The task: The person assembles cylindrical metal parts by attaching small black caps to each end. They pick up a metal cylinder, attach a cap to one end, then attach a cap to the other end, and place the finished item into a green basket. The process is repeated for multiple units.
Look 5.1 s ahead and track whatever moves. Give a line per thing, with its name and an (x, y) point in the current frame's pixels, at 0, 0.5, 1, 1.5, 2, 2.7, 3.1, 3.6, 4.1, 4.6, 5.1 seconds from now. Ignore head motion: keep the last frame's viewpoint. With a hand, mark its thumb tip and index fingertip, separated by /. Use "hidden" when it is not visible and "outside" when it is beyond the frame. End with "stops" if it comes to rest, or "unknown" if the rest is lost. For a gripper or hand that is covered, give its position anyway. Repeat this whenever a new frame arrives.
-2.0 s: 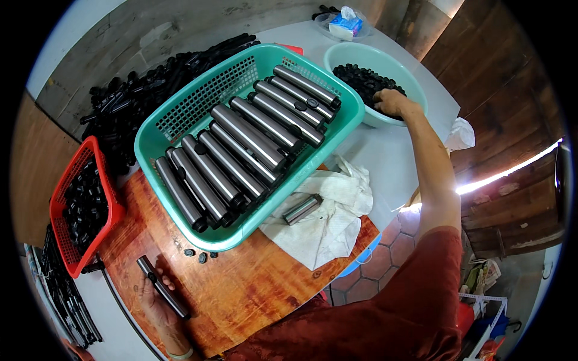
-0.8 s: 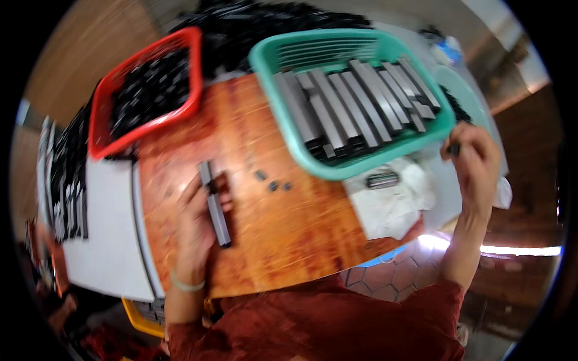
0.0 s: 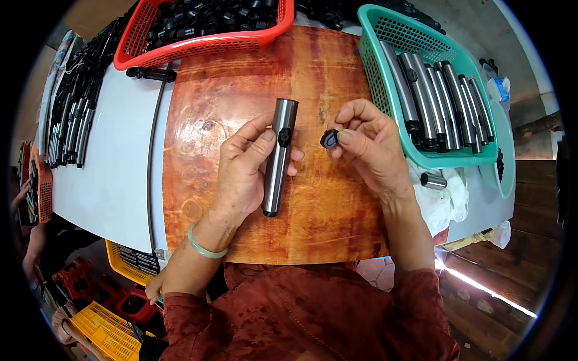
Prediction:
silver metal cylinder with black ends: (279, 157) (294, 162) (297, 152) (299, 152) (293, 169) (295, 170) (290, 157) (292, 156) (297, 158) (299, 161) (294, 166)
small black oval cap: (330, 139) (307, 152) (307, 155) (306, 157) (295, 156) (298, 153) (297, 150) (300, 151) (311, 151) (311, 155) hidden
left hand: (273, 131)/(283, 116) (304, 159)/(297, 120) (309, 167)/(298, 125) (310, 163)/(304, 129) (290, 153)/(304, 135) (295, 147)/(305, 135) (292, 141)/(292, 115) (286, 144)/(289, 112) (292, 148)/(285, 113) (304, 152)/(293, 114) (308, 150)/(295, 114)
right hand: (338, 137)/(339, 120) (317, 148)/(317, 134) (317, 153)/(322, 135) (313, 154)/(322, 143) (307, 149)/(319, 142) (305, 149)/(314, 133) (300, 160)/(310, 144) (300, 161)/(310, 151) (313, 165)/(326, 161) (313, 155)/(320, 157) (304, 147)/(309, 159)

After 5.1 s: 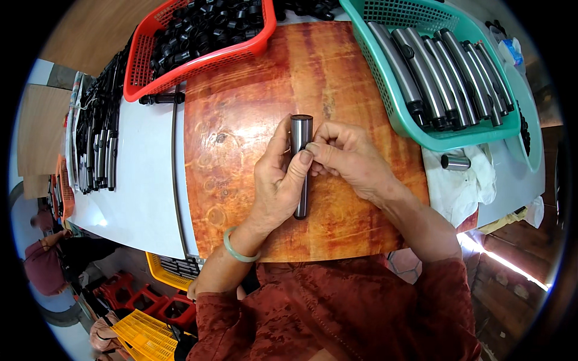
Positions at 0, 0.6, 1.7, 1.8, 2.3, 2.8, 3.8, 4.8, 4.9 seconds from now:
silver metal cylinder with black ends: (301, 166) (295, 164) (310, 162) (310, 162) (313, 159) (303, 157) (306, 167) stops
small black oval cap: hidden hidden hidden hidden hidden (310, 138) (310, 148) stops
left hand: (310, 149)/(296, 115) (296, 139)/(293, 112) (324, 177)/(310, 121) (326, 178)/(311, 123) (330, 176)/(311, 127) (289, 136)/(288, 106) (298, 141)/(306, 114) (318, 154)/(308, 118) (318, 155)/(309, 120)
right hand: (308, 146)/(315, 158) (304, 151)/(309, 136) (303, 167)/(301, 137) (303, 167)/(303, 139) (306, 167)/(306, 143) (309, 145)/(317, 132) (326, 148)/(318, 140) (326, 150)/(324, 140) (325, 148)/(323, 140)

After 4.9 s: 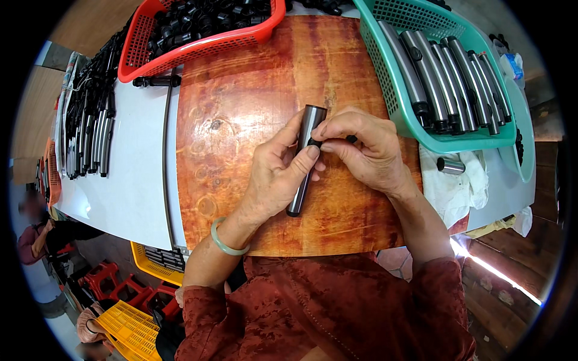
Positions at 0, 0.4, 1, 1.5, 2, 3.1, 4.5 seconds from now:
silver metal cylinder with black ends: (305, 161) (305, 161) (299, 159) (299, 155) (303, 150) (310, 146) (273, 147)
small black oval cap: (314, 143) (312, 144) (302, 145) (302, 144) (307, 147) hidden (262, 123)
left hand: (318, 148)/(310, 111) (317, 149)/(307, 111) (306, 146)/(301, 114) (305, 144)/(297, 104) (304, 158)/(296, 107) (331, 165)/(310, 109) (249, 113)/(285, 104)
right hand: (326, 141)/(326, 133) (327, 138)/(324, 119) (329, 130)/(332, 104) (300, 151)/(295, 128) (301, 157)/(293, 126) (302, 155)/(303, 128) (316, 209)/(315, 204)

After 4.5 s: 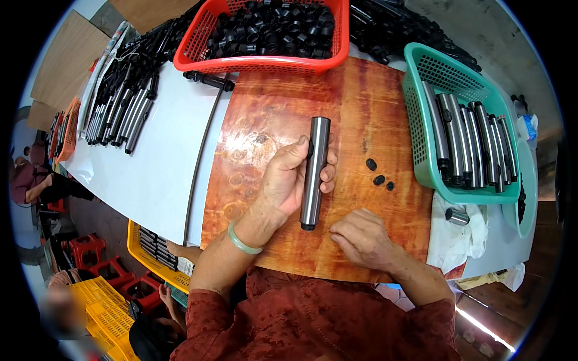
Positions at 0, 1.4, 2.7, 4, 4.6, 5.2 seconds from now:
silver metal cylinder with black ends: (314, 172) (298, 165) (348, 178) (530, 161) (529, 165) (527, 169)
small black oval cap: (309, 149) (307, 135) (305, 163) hidden hidden (484, 128)
left hand: (302, 137)/(331, 137) (304, 133)/(317, 129) (317, 169)/(332, 154) (297, 152)/(325, 143) (296, 148)/(323, 140) (296, 149)/(320, 139)
right hand: (336, 236)/(336, 231) (337, 235)/(336, 228) (325, 215)/(343, 174) (493, 154)/(499, 137) (477, 129)/(481, 110) (407, 99)/(418, 82)

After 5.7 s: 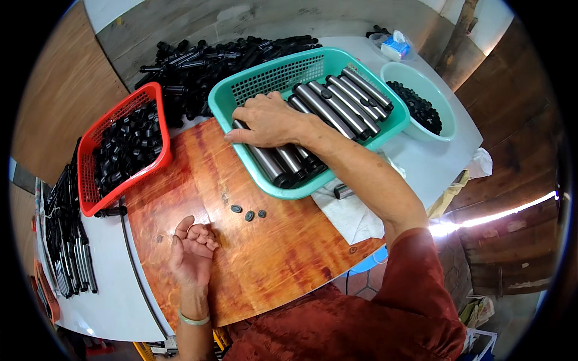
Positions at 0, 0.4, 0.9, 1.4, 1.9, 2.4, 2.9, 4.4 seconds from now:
right hand: (231, 140)/(241, 122) (264, 190)/(249, 150) (303, 166)/(291, 122) (317, 148)/(316, 112) (326, 150)/(322, 112) (308, 191)/(309, 140) (315, 168)/(310, 146) (278, 157)/(267, 123)

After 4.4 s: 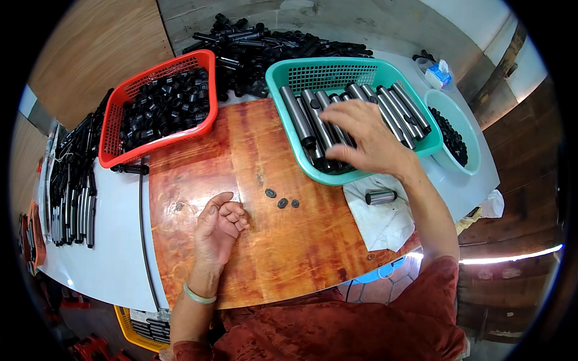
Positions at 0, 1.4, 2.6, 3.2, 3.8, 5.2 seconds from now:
left hand: (209, 207)/(229, 196) (220, 207)/(237, 194) (99, 228)/(83, 230) (101, 220)/(92, 218) (104, 216)/(88, 214) (185, 298)/(186, 294)
right hand: (329, 151)/(325, 116) (278, 228)/(268, 191) (265, 265)/(248, 253) (265, 264)/(247, 253) (263, 260)/(244, 251) (259, 258)/(243, 240)

